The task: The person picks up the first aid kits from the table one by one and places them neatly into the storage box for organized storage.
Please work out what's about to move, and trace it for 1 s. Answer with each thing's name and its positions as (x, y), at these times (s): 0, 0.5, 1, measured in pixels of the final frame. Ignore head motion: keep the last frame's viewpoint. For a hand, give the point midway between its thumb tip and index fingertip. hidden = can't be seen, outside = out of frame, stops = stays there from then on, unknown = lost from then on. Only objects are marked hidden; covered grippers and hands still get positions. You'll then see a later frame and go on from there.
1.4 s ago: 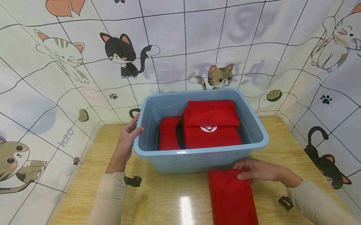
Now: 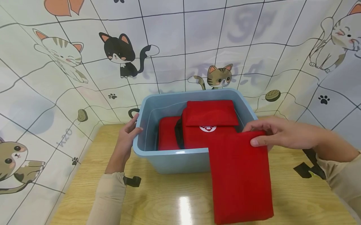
flat red first aid pouch: (241, 177) (224, 136) hidden
right hand: (251, 143) (248, 113) unknown

